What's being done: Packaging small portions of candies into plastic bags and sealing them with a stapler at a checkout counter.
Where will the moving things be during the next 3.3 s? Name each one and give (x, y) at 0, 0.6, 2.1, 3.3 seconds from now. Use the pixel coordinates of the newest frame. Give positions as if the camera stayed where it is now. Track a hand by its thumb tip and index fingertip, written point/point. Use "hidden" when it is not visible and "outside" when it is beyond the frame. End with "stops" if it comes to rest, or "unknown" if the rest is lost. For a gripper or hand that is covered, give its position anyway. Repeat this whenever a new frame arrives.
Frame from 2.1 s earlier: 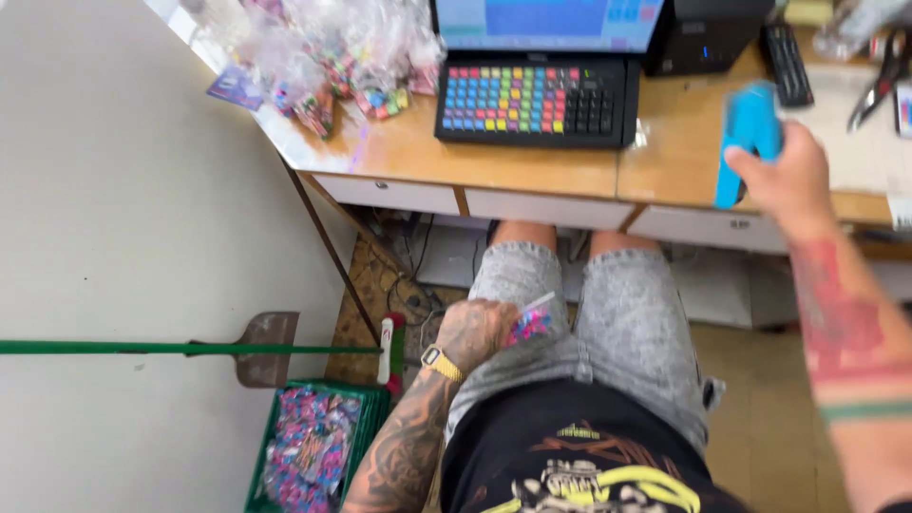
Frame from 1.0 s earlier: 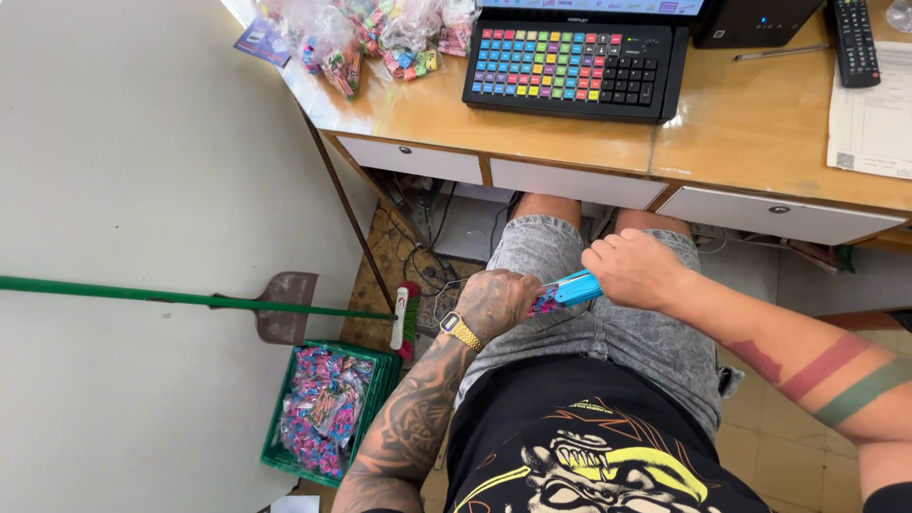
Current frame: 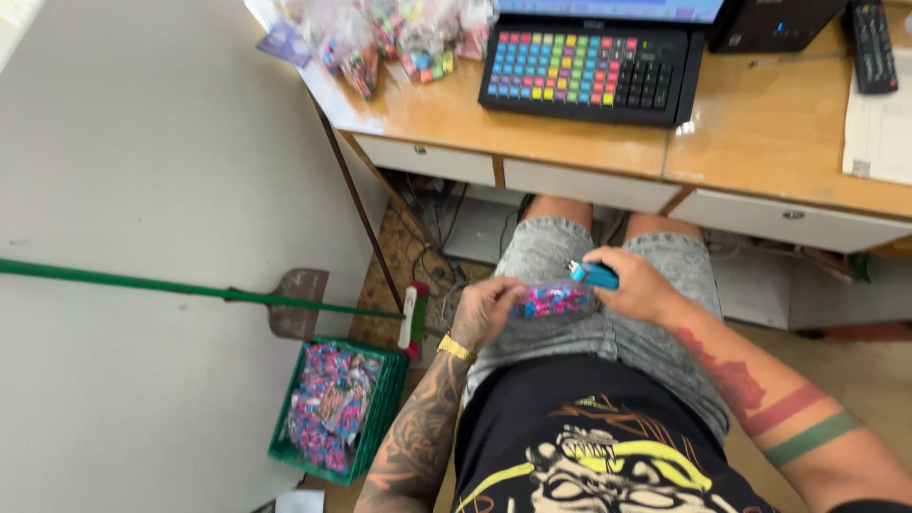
blue stapler: (596, 275) (554, 286) (657, 196) (613, 252)
right hand: (593, 287)/(581, 259) (583, 294)/(564, 256) (645, 217)/(647, 185) (616, 268)/(612, 236)

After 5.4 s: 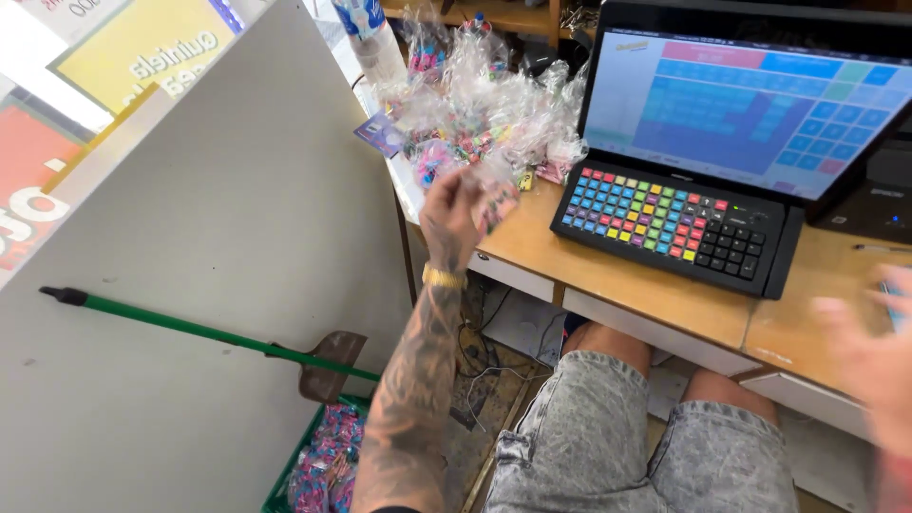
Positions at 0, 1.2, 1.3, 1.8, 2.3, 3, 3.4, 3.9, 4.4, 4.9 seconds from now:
blue stapler: (895, 302) outside stops
clear bag of pale pink stick candies: (490, 197) (589, 503) (595, 498) (620, 501) (616, 509) (618, 510) (612, 509) (588, 466) (581, 441) (582, 446)
left hand: (472, 175)/(471, 168) (558, 474)/(573, 478) (561, 483)/(579, 483) (592, 501)/(595, 492) (573, 480)/(572, 465) (572, 495)/(569, 487) (565, 477)/(566, 471) (576, 460)/(573, 429) (539, 414)/(533, 392) (560, 442)/(561, 416)
right hand: (819, 309)/(880, 276) (612, 506)/(618, 486) (623, 506)/(639, 502) outside/(669, 510) outside (676, 511)/(678, 505) outside/(672, 468) (612, 439)/(601, 434) (628, 423)/(628, 405) (616, 451)/(621, 409)

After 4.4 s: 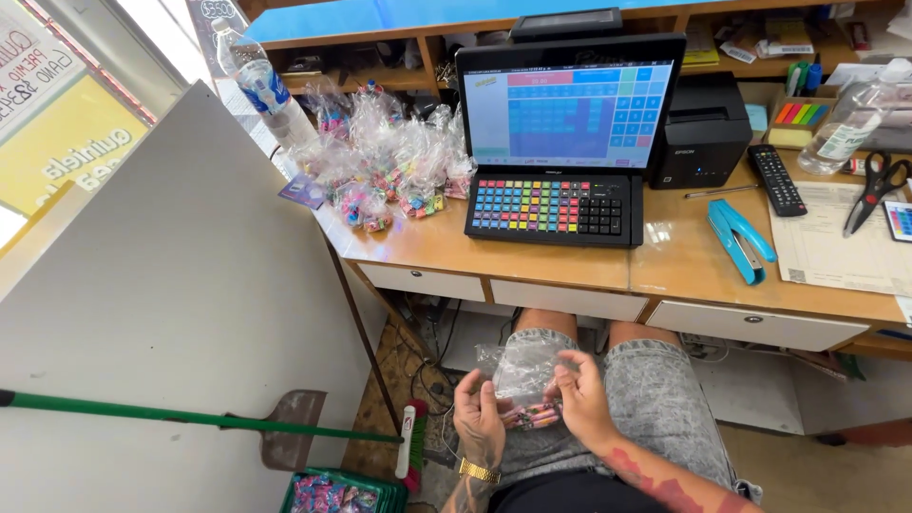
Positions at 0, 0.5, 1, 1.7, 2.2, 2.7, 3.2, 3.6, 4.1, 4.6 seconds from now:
blue stapler: (740, 239) (740, 239) (740, 239) (740, 239) (740, 239) (740, 239) (726, 227) (728, 238) (724, 234) (566, 401)
clear bag of pale pink stick candies: (527, 399) (529, 403) (538, 410) (532, 419) (545, 423) (558, 414) (545, 414) (548, 412) (551, 402) (546, 418)
left hand: (487, 386)/(479, 372) (509, 404)/(505, 381) (506, 403)/(506, 401) (494, 401)/(488, 393) (526, 419)/(513, 420) (559, 430)/(545, 413) (522, 403)/(549, 402) (549, 413)/(552, 420) (531, 401)/(552, 399) (544, 405)/(537, 416)
right hand: (559, 370)/(557, 358) (557, 398)/(553, 364) (572, 399)/(569, 397) (563, 414)/(557, 399) (573, 415)/(559, 407) (579, 418)/(565, 415) (701, 245)/(723, 233) (718, 254)/(742, 253) (718, 271)/(740, 260) (564, 410)/(552, 379)

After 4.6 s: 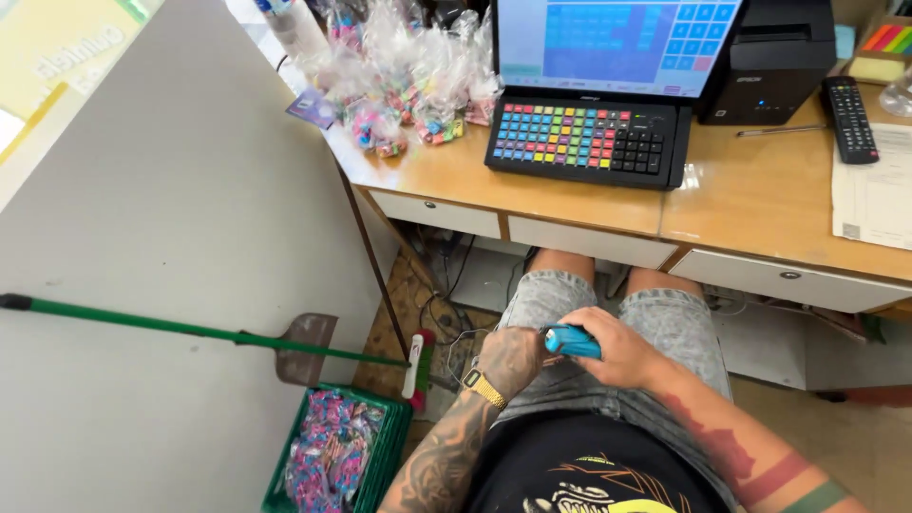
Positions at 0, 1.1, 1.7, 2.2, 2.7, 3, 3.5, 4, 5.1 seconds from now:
blue stapler: (573, 342) (588, 328) (591, 342) (592, 339) (767, 197) (760, 210) (838, 172) (595, 317) (588, 332)
clear bag of pale pink stick candies: (550, 356) (554, 347) (559, 350) (557, 348) (561, 348) (553, 347) (561, 342) (553, 348) (554, 344)
left hand: (549, 344)/(541, 354) (552, 339)/(548, 343) (563, 348)/(562, 353) (554, 342)/(552, 347) (551, 349)/(569, 343) (566, 354)/(539, 354) (567, 354)/(539, 348) (557, 341)/(544, 350) (556, 337)/(550, 341)
right hand: (570, 350)/(561, 320) (622, 328)/(593, 306) (620, 338)/(607, 319) (623, 339)/(602, 313) (763, 202)/(787, 192) (765, 216)/(789, 211) (806, 181)/(818, 179) (618, 328)/(594, 293) (619, 335)/(606, 312)

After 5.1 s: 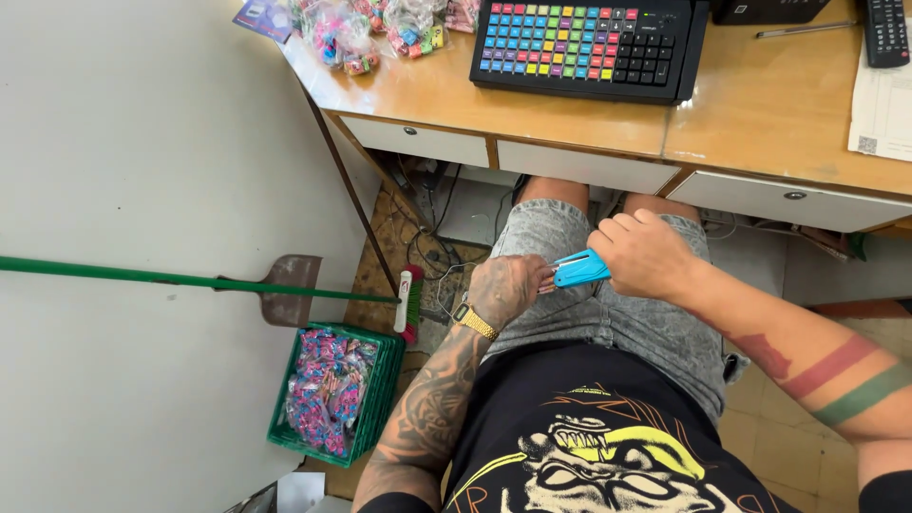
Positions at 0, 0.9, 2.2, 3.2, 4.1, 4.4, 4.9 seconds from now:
blue stapler: (584, 266) (564, 279) (537, 271) (564, 257) (774, 112) (607, 201) (537, 273)
clear bag of pale pink stick candies: (549, 279) (539, 287) (530, 289) (533, 284) (540, 284) (544, 282) (536, 291)
left hand: (551, 272)/(544, 276) (537, 280)/(531, 278) (503, 275)/(504, 271) (508, 276)/(509, 271) (510, 280)/(513, 274) (510, 271)/(512, 266) (512, 273)/(515, 267)
right hand: (616, 268)/(604, 245) (567, 278)/(558, 256) (579, 269)/(564, 237) (594, 259)/(584, 227) (767, 132)/(791, 123) (603, 212)/(597, 185) (576, 278)/(558, 242)

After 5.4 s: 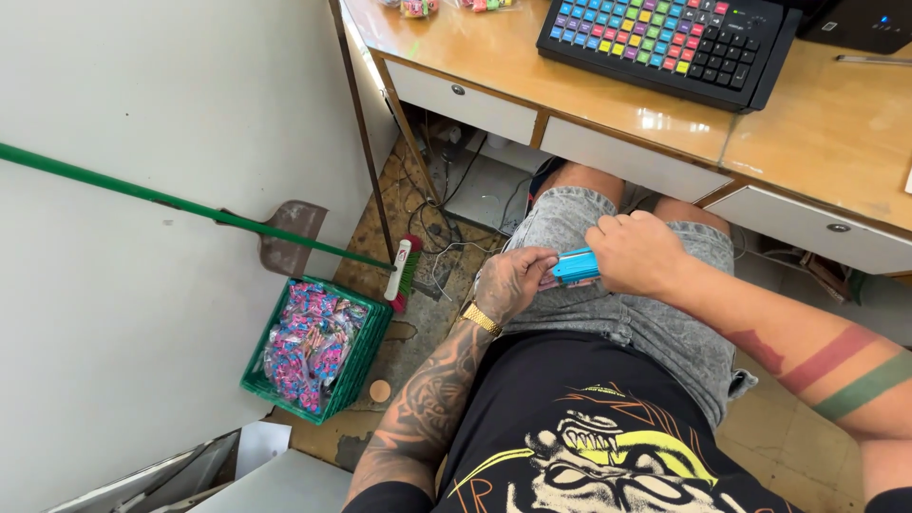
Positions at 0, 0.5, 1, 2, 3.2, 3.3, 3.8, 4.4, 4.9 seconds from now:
blue stapler: (577, 265) (737, 248) (823, 182) hidden (831, 116) stops
clear bag of pale pink stick candies: (566, 281) (579, 275) (542, 250) hidden hidden hidden hidden hidden hidden
clear bag of multicolored candies: (418, 7) (418, 7) (418, 7) hidden (482, 18) (487, 5) (484, 43) (515, 123) (553, 166)
left hand: (551, 259)/(555, 254) (578, 277)/(563, 275) (557, 263)/(571, 250) outside outside outside outside (491, 62)/(479, 58) (524, 119)/(493, 117)
right hand: (608, 261)/(602, 243) (716, 256)/(730, 237) (824, 189)/(842, 190) (583, 267)/(585, 262) outside outside outside (567, 65)/(569, 69) (631, 90)/(612, 103)

